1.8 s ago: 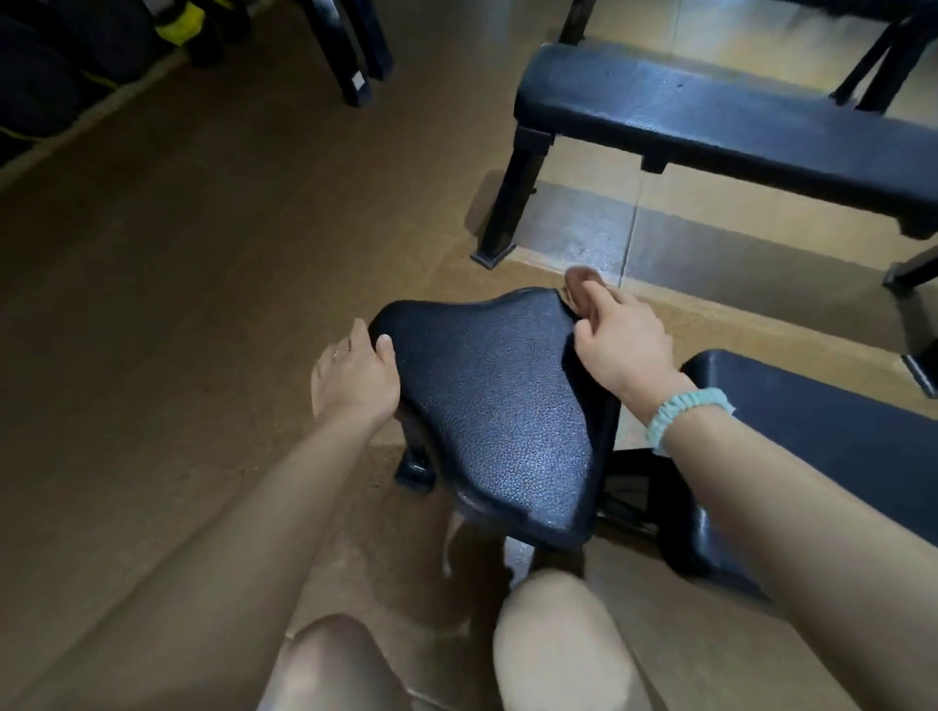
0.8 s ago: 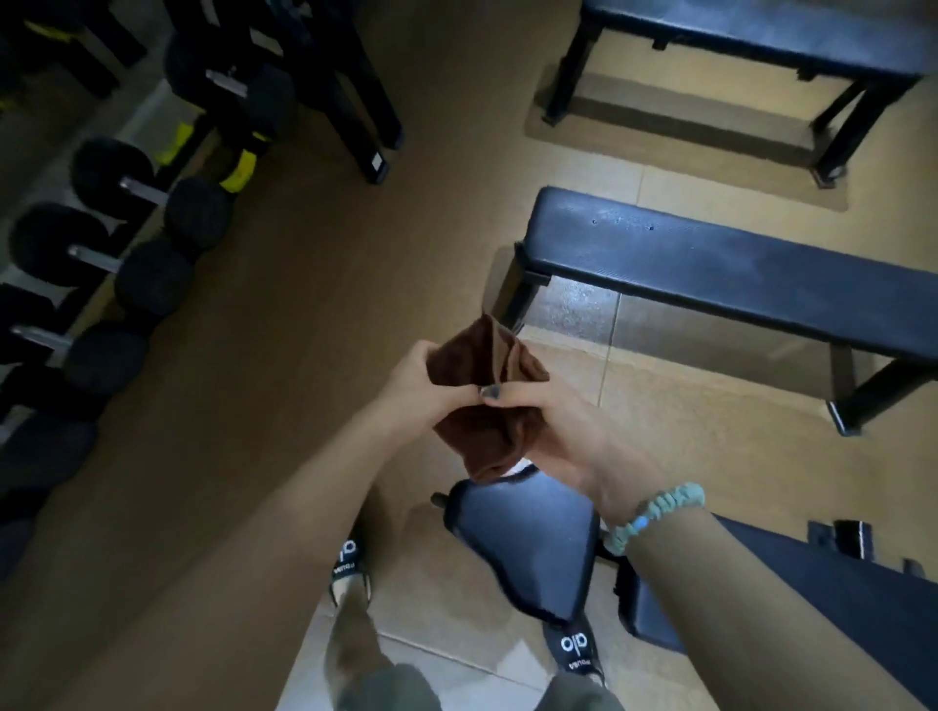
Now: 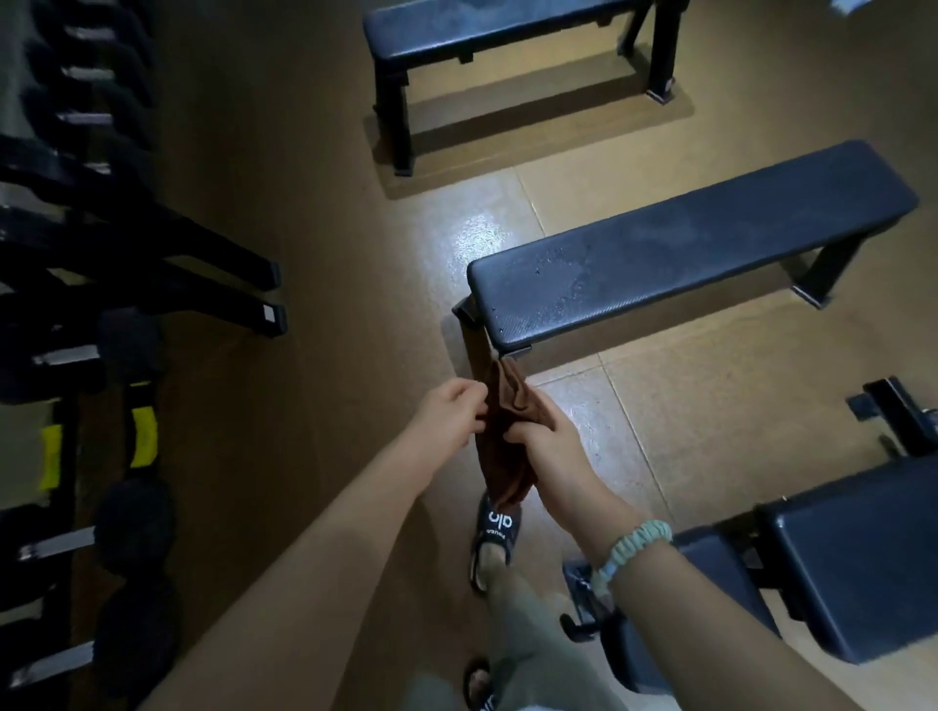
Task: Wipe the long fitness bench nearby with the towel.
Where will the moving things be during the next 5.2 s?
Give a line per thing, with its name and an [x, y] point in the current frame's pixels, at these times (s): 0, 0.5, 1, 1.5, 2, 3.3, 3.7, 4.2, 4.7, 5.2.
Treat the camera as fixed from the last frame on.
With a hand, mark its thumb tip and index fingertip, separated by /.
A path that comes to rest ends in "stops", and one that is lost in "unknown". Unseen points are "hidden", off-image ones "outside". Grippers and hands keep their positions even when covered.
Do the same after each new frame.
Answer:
brown folded towel: [506, 428] [473, 288] [507, 296] [511, 295] [516, 283] [526, 255] [510, 261] [486, 281] [533, 315] [549, 307]
left hand: [481, 384]/[493, 388] [496, 267]/[490, 281] [500, 273]/[510, 276] [522, 318]/[533, 299] [521, 292]/[537, 283] [535, 265]/[548, 251] [519, 266]/[533, 256] [495, 295]/[507, 282] [533, 337]/[550, 322] [557, 329]/[570, 311]
right hand: [510, 446]/[492, 388] [468, 308]/[463, 272] [554, 309]/[564, 298] [558, 314]/[564, 303] [557, 312]/[565, 303] [555, 311]/[565, 301] [553, 310]/[563, 301] [554, 311]/[561, 300] [606, 298]/[613, 290] [608, 293]/[608, 283]

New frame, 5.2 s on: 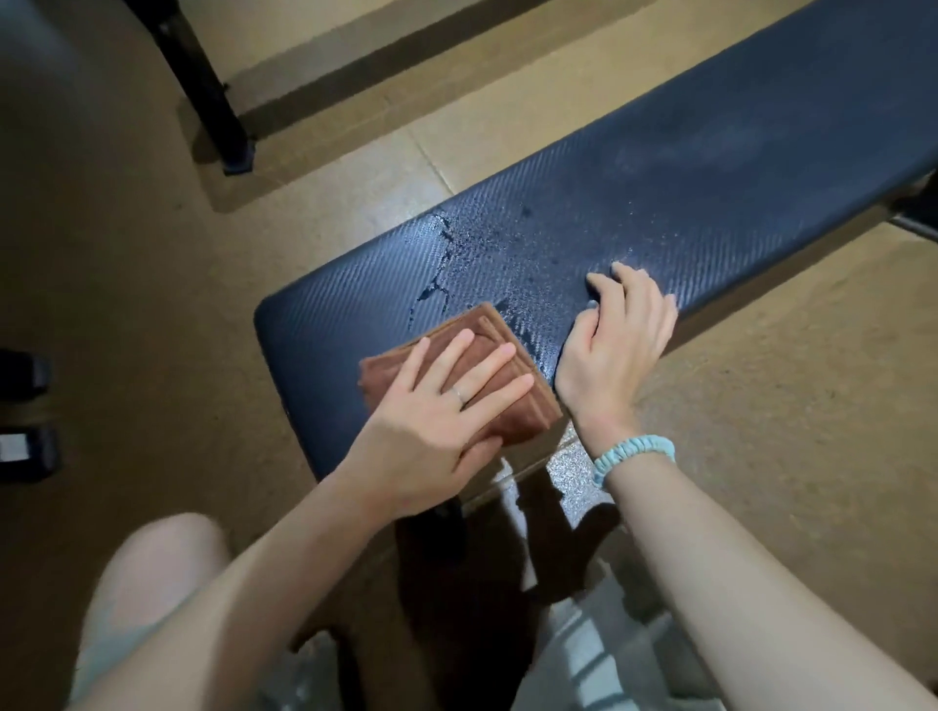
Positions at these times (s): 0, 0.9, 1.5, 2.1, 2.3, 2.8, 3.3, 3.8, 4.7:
brown folded towel: [460, 381] [443, 344] [487, 364] [542, 345] [540, 342] [574, 313] [519, 346] [512, 305] [465, 238]
left hand: [491, 435]/[515, 379] [475, 382]/[493, 327] [536, 416]/[533, 349] [588, 392]/[580, 327] [594, 385]/[582, 324] [632, 349]/[614, 285] [565, 385]/[560, 327] [554, 342]/[548, 288] [501, 236]/[496, 203]
right hand: [598, 314]/[592, 288] [603, 316]/[597, 287] [656, 232]/[644, 228] [674, 205]/[661, 204] [666, 207]/[657, 206] [673, 199]/[656, 206] [696, 193]/[677, 205] [672, 204]/[659, 221] [670, 202]/[658, 222]

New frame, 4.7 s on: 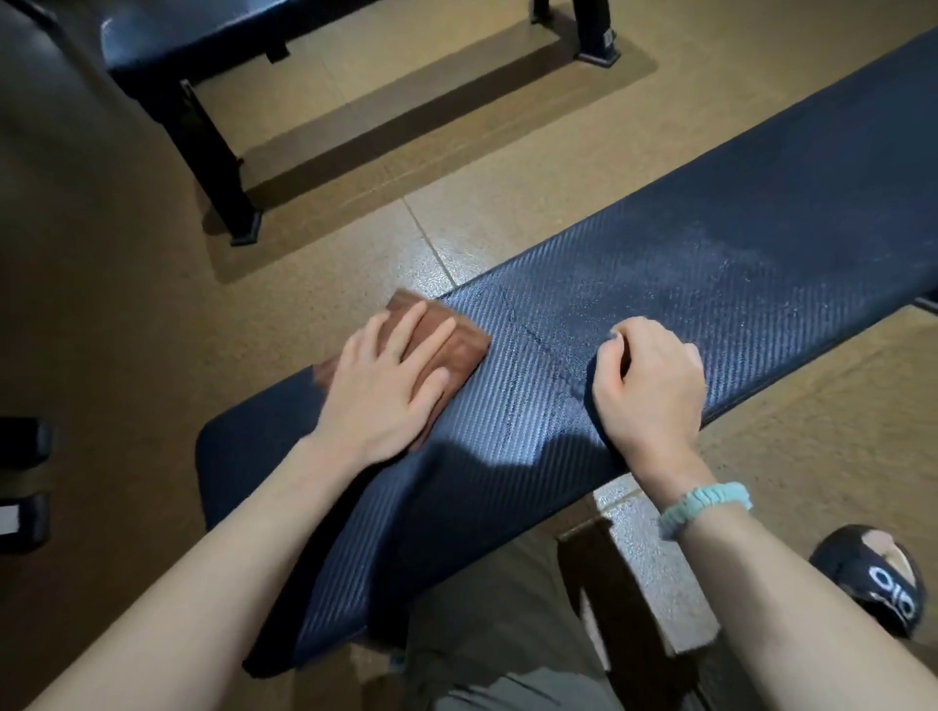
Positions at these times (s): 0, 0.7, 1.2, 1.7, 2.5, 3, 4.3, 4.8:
brown folded towel: [407, 367] [508, 295] [522, 346] [527, 436] [597, 429] [706, 364] [609, 374] [610, 330]
left hand: [442, 369]/[445, 326] [541, 288]/[541, 250] [561, 374]/[579, 328] [561, 487]/[589, 435] [620, 487]/[646, 427] [745, 412]/[765, 353] [634, 409]/[646, 359] [635, 362]/[645, 316]
right hand: [620, 338]/[612, 352] [624, 334]/[617, 348] [706, 325]/[705, 341] [712, 329]/[705, 338] [777, 301]/[778, 320] [847, 260]/[840, 284] [828, 249]/[831, 276] [826, 249]/[829, 274]

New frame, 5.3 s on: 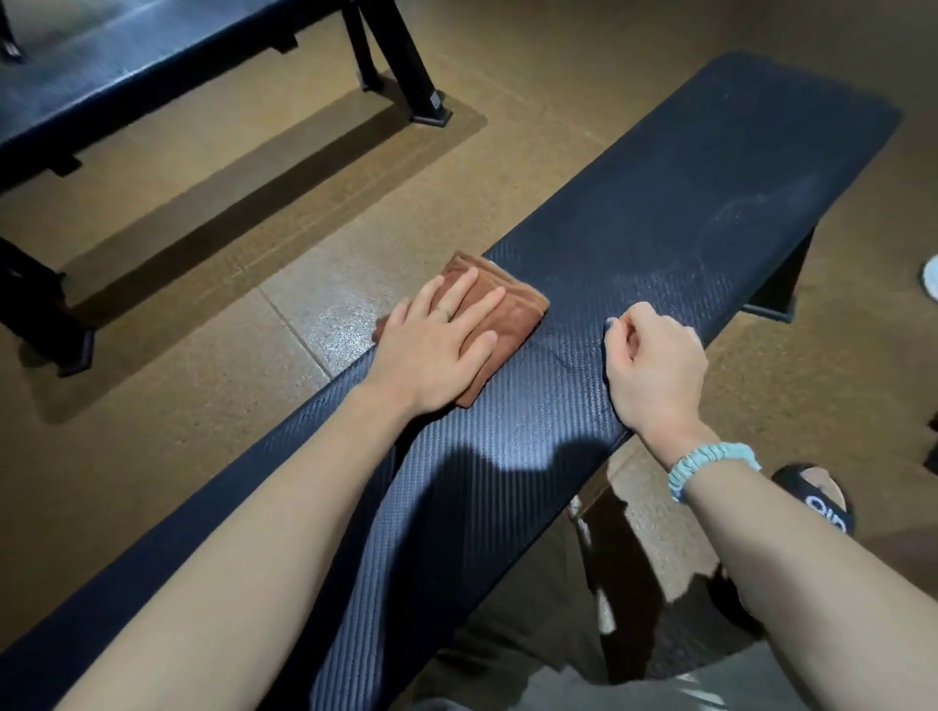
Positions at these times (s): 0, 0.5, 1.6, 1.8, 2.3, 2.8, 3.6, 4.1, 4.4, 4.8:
brown folded towel: [466, 325] [459, 318] [542, 358] [574, 337] [644, 336] [618, 355] [607, 240] [555, 264] [550, 244] [569, 240]
left hand: [488, 333]/[492, 295] [485, 314]/[486, 275] [578, 391]/[592, 343] [610, 373]/[620, 326] [691, 371]/[694, 320] [661, 378]/[649, 327] [642, 249]/[635, 219] [582, 273]/[583, 239] [572, 248]/[568, 218] [606, 239]/[599, 210]
right hand: [619, 320]/[628, 348] [620, 322]/[626, 351] [677, 305]/[676, 327] [690, 300]/[693, 322] [784, 236]/[776, 262] [733, 209]/[731, 240] [724, 209]/[730, 235] [723, 211]/[724, 236] [728, 213]/[730, 238] [728, 218]/[733, 239]

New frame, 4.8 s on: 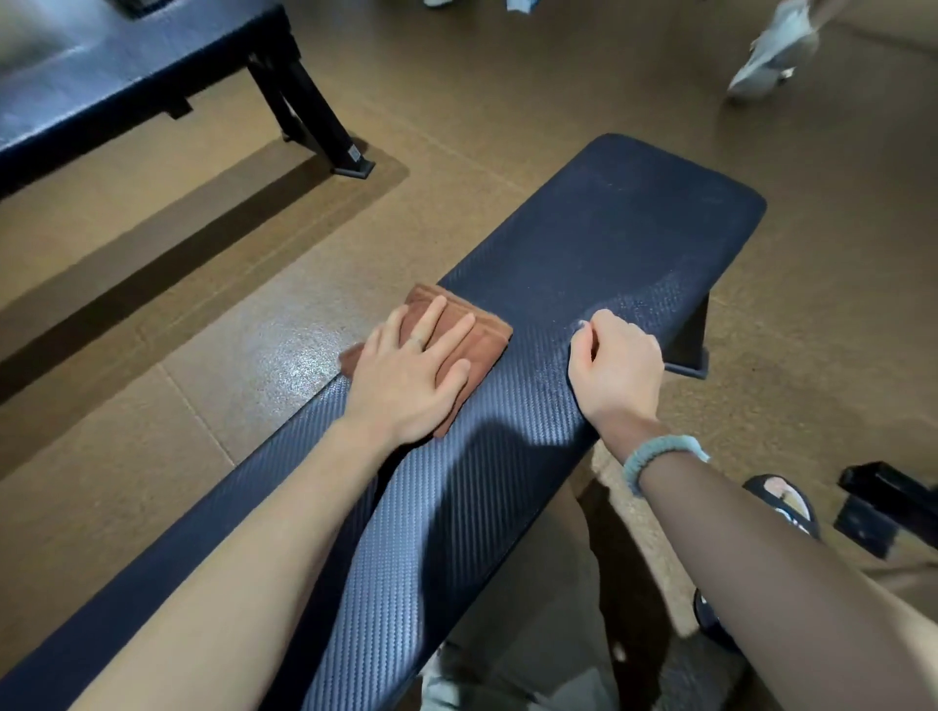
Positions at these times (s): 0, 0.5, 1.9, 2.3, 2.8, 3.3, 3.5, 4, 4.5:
brown folded towel: [429, 356] [441, 403] [542, 395] [555, 423] [601, 347] [605, 310] [593, 323] [572, 289] [526, 301]
left hand: [463, 358]/[465, 318] [470, 428]/[483, 381] [580, 427]/[586, 374] [596, 464]/[587, 400] [638, 374]/[620, 324] [643, 325]/[628, 284] [623, 344]/[613, 304] [600, 301]/[597, 265] [550, 315]/[553, 275]
right hand: [594, 326]/[597, 351] [592, 330]/[594, 352] [696, 294]/[697, 282] [679, 246]/[679, 245] [701, 256]/[687, 246] [704, 256]/[689, 245] [702, 256]/[689, 248] [698, 243]/[684, 253] [681, 252]/[672, 252]

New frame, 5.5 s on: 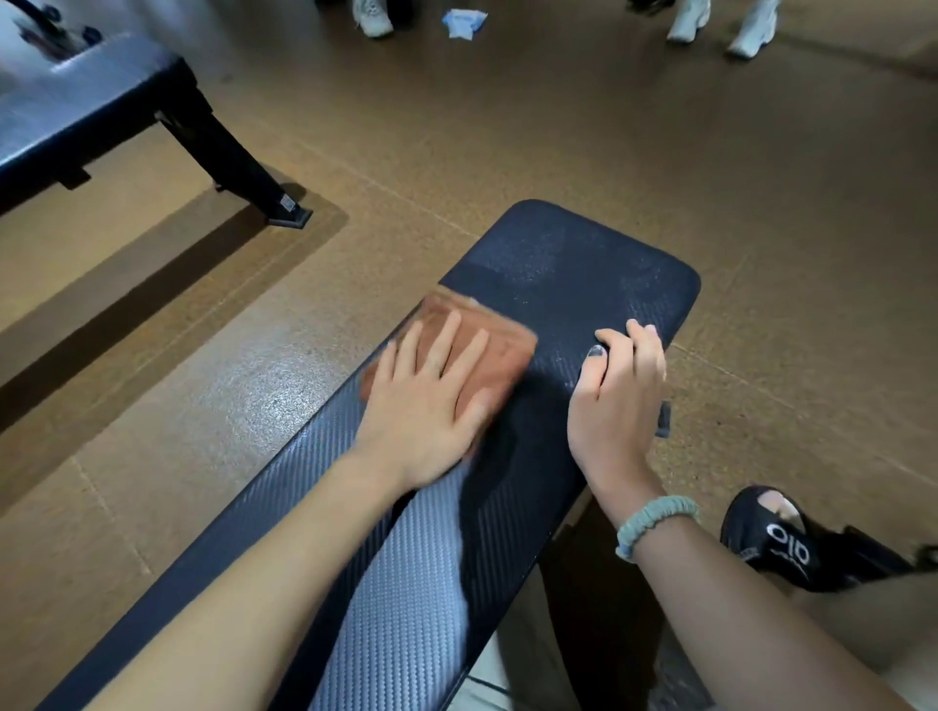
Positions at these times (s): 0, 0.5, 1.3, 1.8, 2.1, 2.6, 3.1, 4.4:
brown folded towel: [451, 367] [493, 371] [540, 422] [532, 440] [590, 340] [553, 333] [518, 337] [545, 309]
left hand: [481, 392]/[475, 336] [529, 403]/[520, 347] [578, 467]/[577, 400] [562, 485]/[563, 415] [623, 365]/[616, 315] [576, 349]/[575, 305] [538, 354]/[539, 310] [574, 341]/[576, 298]
right hand: [607, 355]/[602, 338] [621, 354]/[607, 345] [672, 263]/[664, 249] [675, 264]/[652, 251] [684, 259]/[654, 253] [671, 263]/[663, 252] [671, 271]/[668, 254] [678, 271]/[663, 250]

